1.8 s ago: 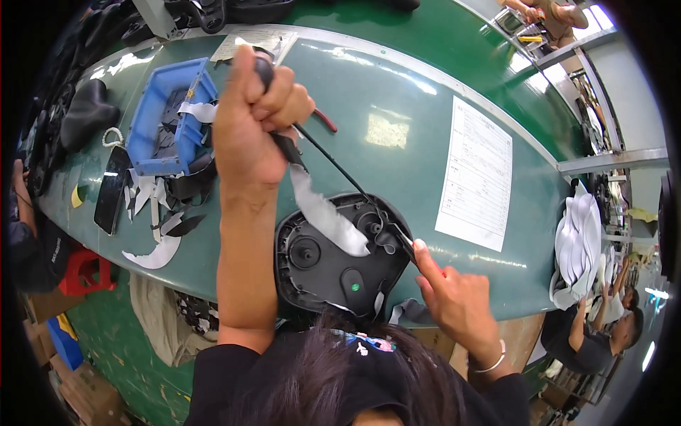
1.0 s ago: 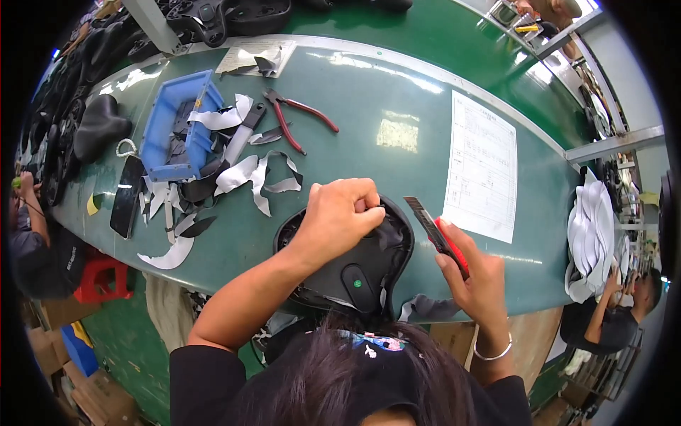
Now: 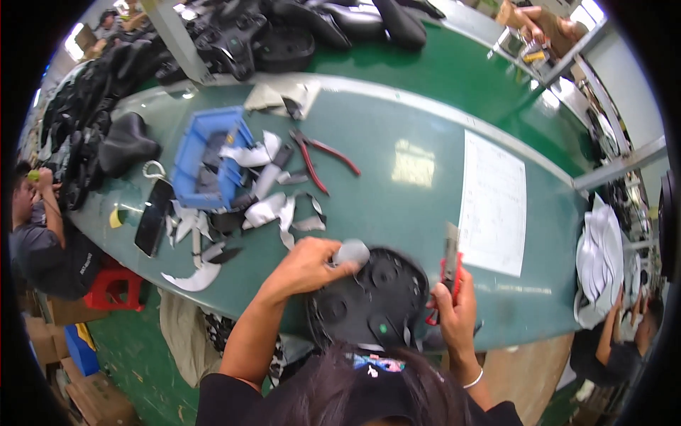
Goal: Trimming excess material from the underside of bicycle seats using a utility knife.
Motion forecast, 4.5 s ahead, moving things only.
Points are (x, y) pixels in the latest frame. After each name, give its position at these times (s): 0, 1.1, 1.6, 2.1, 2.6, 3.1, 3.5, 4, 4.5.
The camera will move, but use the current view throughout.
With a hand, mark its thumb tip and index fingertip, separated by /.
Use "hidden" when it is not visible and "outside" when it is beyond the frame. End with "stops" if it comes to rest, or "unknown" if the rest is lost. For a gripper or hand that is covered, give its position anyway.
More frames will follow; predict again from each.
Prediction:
red utility knife: (449, 272) (356, 205) (365, 210) (360, 211) (360, 213) (359, 212) (347, 208) (342, 207) (341, 206)
black bicycle seat: (367, 301) (388, 56) stops
bunch of black and white scraps: (208, 226) (214, 235) (256, 315) hidden hidden hidden hidden hidden hidden
curved white scrap: (195, 279) (195, 279) (195, 279) (198, 260) hidden hidden hidden hidden hidden
spare knife blade: (197, 247) (197, 247) (197, 247) (229, 278) (273, 187) (262, 172) stops
left hand: (357, 267)/(348, 252) (240, 245)/(214, 234) (255, 319)/(249, 309) (223, 285)/(220, 274) (263, 199)/(260, 191) (233, 308)/(221, 297) (252, 305)/(239, 289) (278, 323)/(273, 303) (301, 355)/(300, 331)
right hand: (433, 286)/(444, 265) (352, 211)/(350, 199) (361, 214)/(357, 203) (357, 216)/(354, 203) (358, 220)/(356, 208) (354, 222)/(356, 211) (342, 221)/(347, 208) (337, 219)/(342, 206) (335, 218)/(342, 205)

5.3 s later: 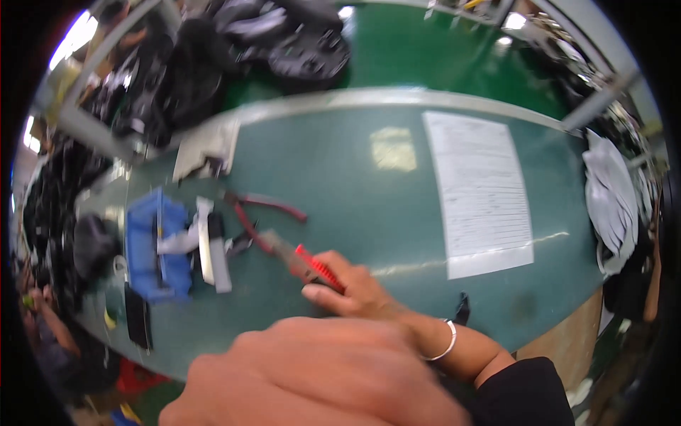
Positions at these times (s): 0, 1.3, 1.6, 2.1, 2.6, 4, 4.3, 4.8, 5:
red utility knife: (305, 266) (304, 290) (310, 286) (310, 289) (306, 283) (303, 283) (300, 284) (300, 283) (346, 235)
right hand: (304, 293)/(306, 268) (308, 311)/(307, 287) (311, 312)/(309, 284) (311, 313)/(310, 286) (306, 306)/(309, 280) (304, 306)/(307, 282) (299, 306)/(303, 279) (300, 306)/(302, 278) (333, 254)/(329, 235)

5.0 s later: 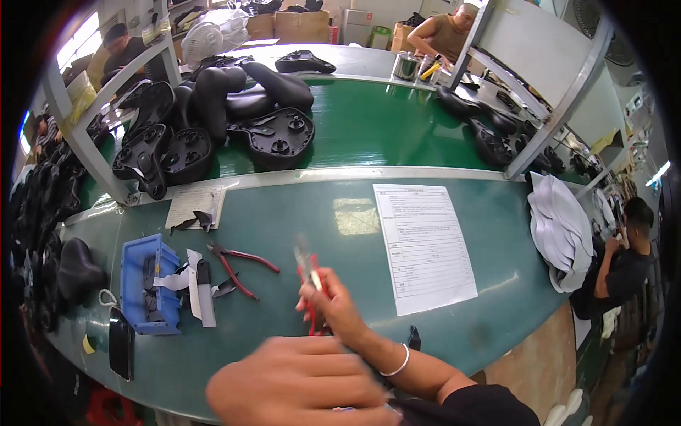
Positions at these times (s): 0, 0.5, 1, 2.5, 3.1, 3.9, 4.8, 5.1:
red utility knife: (311, 279) (485, 202) (469, 157) (381, 326) (382, 356) (348, 361) (346, 352) (344, 330)
black bicycle seat: (492, 144) (492, 144) (463, 127) (265, 364) (281, 386) (282, 385) (267, 389) (280, 374)
long black trim strip: hidden hidden hidden hidden hidden hidden (294, 315) (295, 287)
left hand: outside (421, 385)/(442, 354) (387, 266)/(379, 276) (239, 319)/(239, 305) (325, 360)/(308, 367) (317, 383)/(291, 392) (249, 303)/(266, 306) (291, 324)/(277, 316)
right hand: (301, 292)/(297, 281) (477, 196)/(483, 191) (462, 150)/(468, 148) (384, 341)/(377, 308) (386, 367)/(381, 339) (373, 373)/(336, 352) (363, 376)/(346, 347) (357, 341)/(344, 313)

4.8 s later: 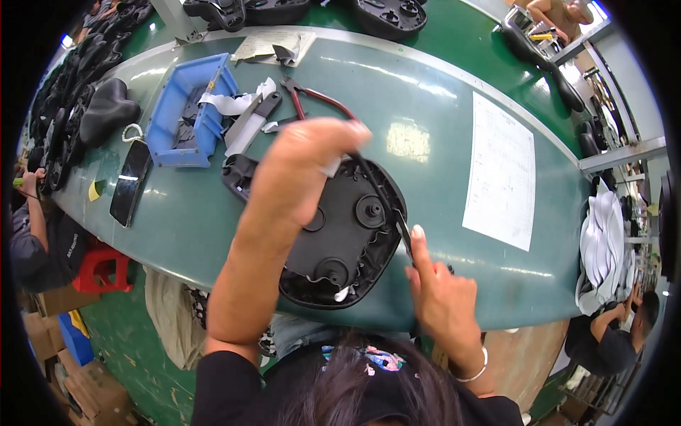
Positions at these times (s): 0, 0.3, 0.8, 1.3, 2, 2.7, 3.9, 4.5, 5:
red utility knife: (408, 241) (418, 212) (432, 195) (439, 254) (418, 325) (515, 188) (530, 66) (470, 208) (444, 232)
black bicycle seat: (335, 234) (343, 227) (363, 237) (370, 277) (366, 271) (366, 271) outside outside outside
black bicycle seat: (524, 45) (524, 45) (524, 45) (524, 45) (524, 45) (524, 45) (497, 27) (389, 167) (381, 187)
long black trim strip: (367, 176) (377, 149) (340, 188) (343, 192) (71, 225) (430, 201) (351, 55) stops
left hand: (346, 119)/(364, 133) (374, 174)/(362, 159) (285, 161)/(325, 162) (322, 194)/(314, 189) (98, 191)/(116, 181) (420, 200)/(410, 184) outside (363, 116)/(355, 125) (367, 141)/(356, 136)
right hand: (411, 278)/(413, 233) (427, 232)/(428, 192) (449, 207)/(427, 181) (462, 284)/(447, 247) (422, 342)/(437, 303) (505, 193)/(515, 181) (529, 57)/(525, 53) (458, 232)/(469, 191) (441, 258)/(444, 221)

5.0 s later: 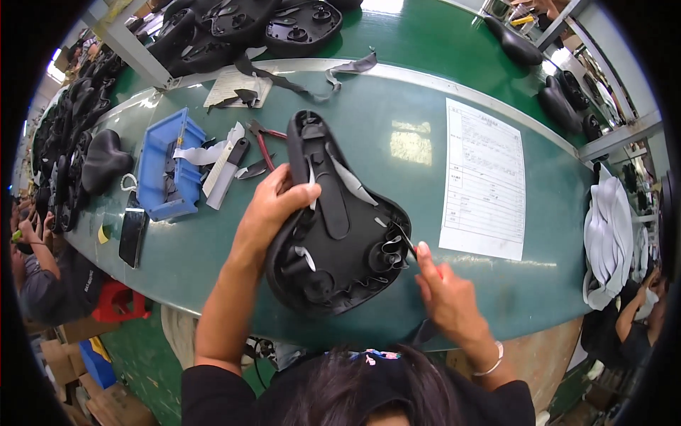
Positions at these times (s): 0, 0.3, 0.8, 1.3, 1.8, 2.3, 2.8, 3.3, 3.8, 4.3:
red utility knife: (419, 257) (439, 289) (416, 239) (401, 286) (401, 270) (423, 239) (444, 280) (443, 338) (454, 294) (461, 277)
black bicycle seat: (335, 229) (327, 264) (310, 282) (325, 274) (330, 237) (366, 287) (348, 305) (379, 310) (366, 288) (363, 290)
long black trim strip: hidden hidden (362, 283) (309, 207) (326, 187) (232, 245) (388, 264) (243, 234) (315, 240) (265, 221)
left hand: (319, 186)/(319, 175) (290, 247)/(283, 226) (374, 274)/(364, 241) (332, 216)/(335, 217) (328, 147)/(311, 175) (165, 224)/(203, 255) (413, 272)/(407, 273) (120, 203)/(174, 235) (276, 180)/(284, 186) (269, 199)/(258, 187)
right hand: (421, 281)/(416, 247) (423, 304)/(448, 267) (387, 273)/(395, 220) (401, 311)/(407, 273) (408, 287)/(412, 249) (448, 259)/(423, 232) (451, 300)/(444, 263) (435, 360)/(457, 326) (439, 306)/(473, 270) (443, 294)/(467, 261)

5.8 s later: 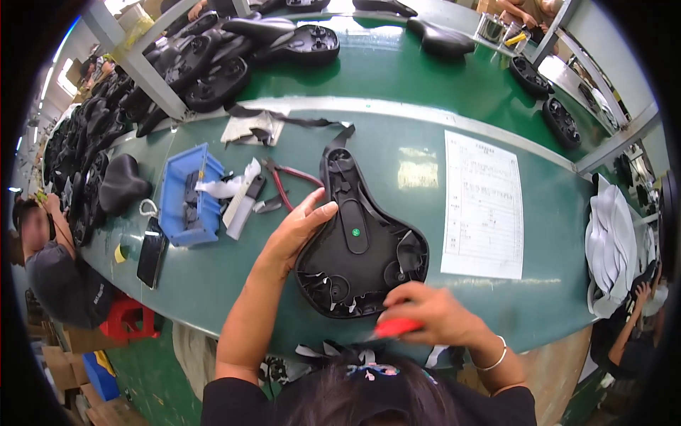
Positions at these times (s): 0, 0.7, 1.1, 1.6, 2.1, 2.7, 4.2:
red utility knife: (392, 328) (409, 286) (467, 263) (441, 290) (434, 275) (416, 324) (420, 297)
black bicycle seat: (359, 247) (329, 265) (357, 282) (365, 284) (356, 320) (355, 319) (331, 320)
long black trim strip: (303, 120) (303, 120) (303, 120) (309, 151) (332, 186) stops
black trim strip: hidden hidden hidden hidden hidden (345, 268) (326, 228)
left hand: (329, 197)/(334, 194) (322, 220)/(322, 212) (348, 238)/(328, 223) (363, 185)/(348, 158) (393, 283)/(364, 270) (319, 231)/(326, 242) (368, 266)/(372, 258)
right hand: (398, 338)/(388, 320) (414, 311)/(408, 276) (434, 284)/(482, 243) (422, 299)/(452, 264) (420, 294)/(440, 254) (420, 353)/(418, 320) (420, 315)/(426, 280)

